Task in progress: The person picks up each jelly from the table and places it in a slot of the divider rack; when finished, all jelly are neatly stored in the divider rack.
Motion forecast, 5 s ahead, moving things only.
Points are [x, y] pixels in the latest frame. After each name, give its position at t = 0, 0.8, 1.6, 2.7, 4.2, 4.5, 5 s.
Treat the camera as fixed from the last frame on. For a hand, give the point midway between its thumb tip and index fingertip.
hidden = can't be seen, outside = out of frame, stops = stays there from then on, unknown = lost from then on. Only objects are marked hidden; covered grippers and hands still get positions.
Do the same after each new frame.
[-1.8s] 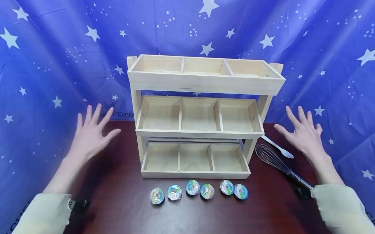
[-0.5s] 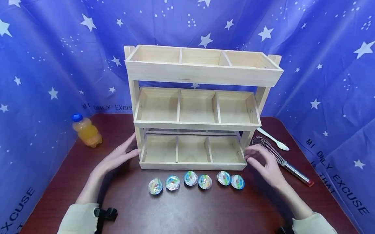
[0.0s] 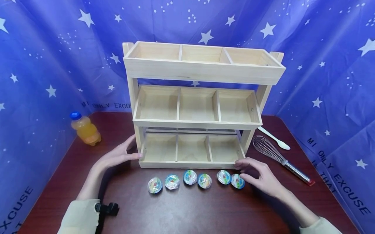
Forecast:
small jelly cup with colorful foil lid: [237, 181] [237, 181] [242, 170] [216, 151] [170, 140] [163, 139] [156, 138]
right hand: [241, 171] [237, 182] [242, 172] [215, 152] [169, 142] [160, 141] [154, 142]

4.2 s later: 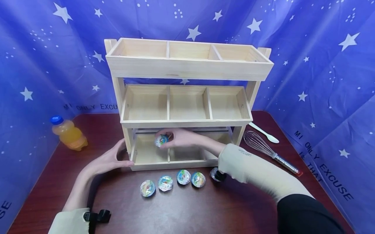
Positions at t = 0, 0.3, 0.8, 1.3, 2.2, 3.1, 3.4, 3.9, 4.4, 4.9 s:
small jelly cup with colorful foil lid: [161, 140] [153, 140] [145, 140] [145, 144] stops
right hand: [159, 143] [150, 142] [143, 143] [143, 149] [147, 145] [159, 148] [153, 155] [147, 172] [140, 191] [142, 195]

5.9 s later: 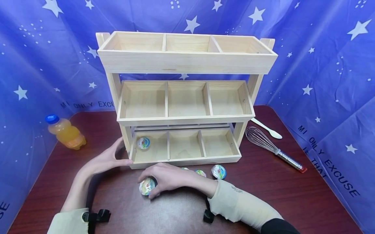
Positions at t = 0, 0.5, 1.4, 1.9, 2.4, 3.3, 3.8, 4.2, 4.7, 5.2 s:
small jelly cup with colorful foil lid: [147, 186] [146, 181] [153, 167] [156, 154] [156, 142] [157, 143] [157, 149] stops
right hand: [145, 192] [144, 187] [152, 172] [154, 157] [155, 145] [156, 146] [156, 153] [156, 155] [155, 148] [158, 142]

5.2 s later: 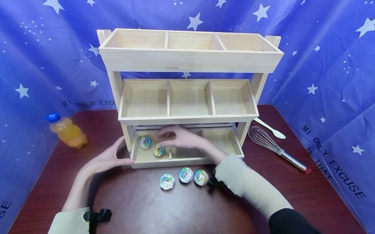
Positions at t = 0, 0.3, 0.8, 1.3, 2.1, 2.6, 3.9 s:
right hand: [160, 142] [160, 144] [161, 158] [161, 178] [165, 187] [167, 189] [164, 183]

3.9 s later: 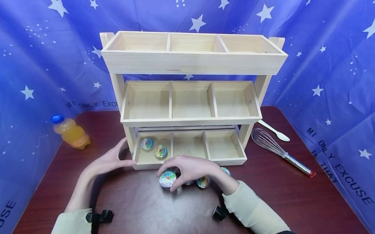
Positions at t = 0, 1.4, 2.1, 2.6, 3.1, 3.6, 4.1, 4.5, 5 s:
small jelly cup with colorful foil lid: [168, 179] [176, 156] [178, 144] [180, 139] [179, 139] [180, 141] stops
right hand: [166, 186] [174, 161] [177, 147] [179, 143] [178, 143] [179, 146] [180, 146] [185, 143] [190, 142]

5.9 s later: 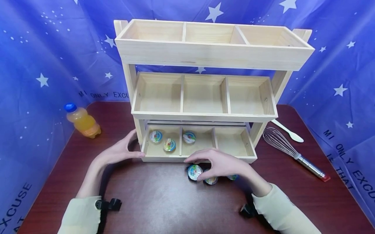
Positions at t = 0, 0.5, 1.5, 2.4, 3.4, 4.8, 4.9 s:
small jelly cup with colorful foil lid: [195, 172] [195, 172] [194, 174] [201, 165] [211, 148] [204, 137] [204, 138]
right hand: [193, 172] [193, 176] [192, 180] [198, 171] [209, 152] [203, 140] [203, 140]

